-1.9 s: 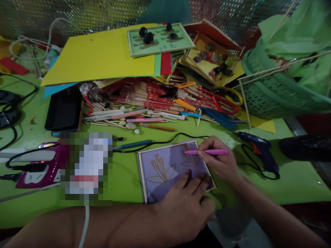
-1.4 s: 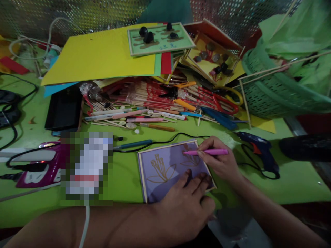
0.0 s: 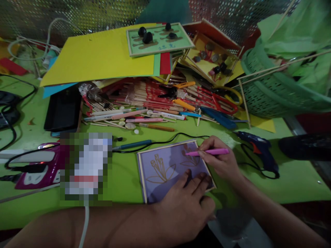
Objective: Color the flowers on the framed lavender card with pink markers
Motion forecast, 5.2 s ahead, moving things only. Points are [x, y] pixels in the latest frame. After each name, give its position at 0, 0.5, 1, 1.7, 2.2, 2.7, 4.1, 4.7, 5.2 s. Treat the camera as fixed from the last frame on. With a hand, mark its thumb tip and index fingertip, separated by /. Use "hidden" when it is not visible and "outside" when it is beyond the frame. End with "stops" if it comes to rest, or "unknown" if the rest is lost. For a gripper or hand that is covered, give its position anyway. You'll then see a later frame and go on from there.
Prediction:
pink marker: [208, 152] [211, 149] [206, 151] [204, 152] [207, 151] [218, 145] [211, 148] stops
right hand: [199, 151]/[202, 152] [202, 147]/[206, 149] [197, 150]/[200, 150] [196, 151]/[199, 152] [198, 150]/[201, 150] [209, 142]/[212, 145] [203, 146]/[206, 148] stops

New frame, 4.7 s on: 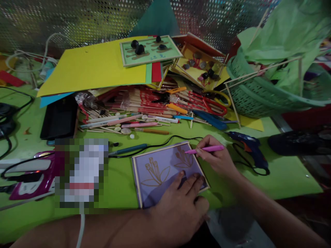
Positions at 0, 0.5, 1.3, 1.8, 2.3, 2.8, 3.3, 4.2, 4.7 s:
pink marker: [204, 149] [204, 150] [203, 150] [203, 150] [204, 150] [204, 150] [217, 142] [224, 147] [215, 153]
left hand: [209, 216]/[200, 201] [209, 216]/[200, 202] [210, 216]/[202, 202] [210, 216]/[201, 202] [210, 216]/[201, 202] [209, 216]/[201, 201] [206, 201]/[204, 191] [154, 146]/[152, 146] [198, 205]/[199, 195]
right hand: [196, 149]/[199, 150] [196, 148]/[200, 150] [195, 148]/[199, 149] [195, 148]/[198, 150] [195, 149]/[199, 150] [196, 148]/[199, 151] [209, 141]/[210, 140] [217, 144]/[212, 143] [207, 151]/[210, 150]

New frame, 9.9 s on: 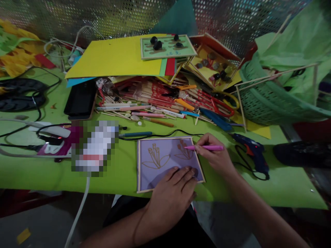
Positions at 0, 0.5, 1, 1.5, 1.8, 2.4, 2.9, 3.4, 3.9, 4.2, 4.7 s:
pink marker: [204, 147] [205, 149] [204, 146] [205, 147] [202, 149] [201, 150] [203, 151] [205, 152] [208, 154] [207, 153] [203, 151]
right hand: [195, 145]/[199, 148] [196, 147]/[199, 149] [194, 144]/[198, 145] [195, 144]/[200, 147] [192, 148]/[196, 148] [192, 149]/[196, 151] [194, 150]/[197, 152] [194, 151]/[199, 153] [196, 153]/[202, 155] [196, 151]/[202, 153] [193, 149]/[197, 151]

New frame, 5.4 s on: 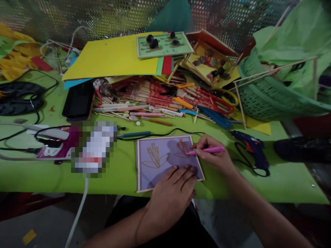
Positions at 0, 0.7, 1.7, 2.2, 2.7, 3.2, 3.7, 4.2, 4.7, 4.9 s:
pink marker: [205, 151] [206, 152] [207, 151] [217, 146] [215, 153] [213, 153] [214, 151] [214, 149] [222, 149] [220, 149]
left hand: [195, 190]/[198, 177] [195, 189]/[198, 177] [196, 190]/[198, 178] [197, 189]/[200, 178] [200, 187]/[203, 174] [200, 186]/[204, 173] [199, 187]/[203, 173] [200, 187]/[203, 174] [201, 191]/[206, 180] [201, 193]/[205, 182]
right hand: [194, 150]/[200, 152] [195, 150]/[202, 153] [197, 147]/[202, 150] [211, 144]/[210, 141] [208, 149]/[211, 153] [207, 149]/[209, 152] [207, 151]/[206, 146] [204, 146]/[205, 145] [212, 145]/[212, 142] [212, 146]/[212, 142]

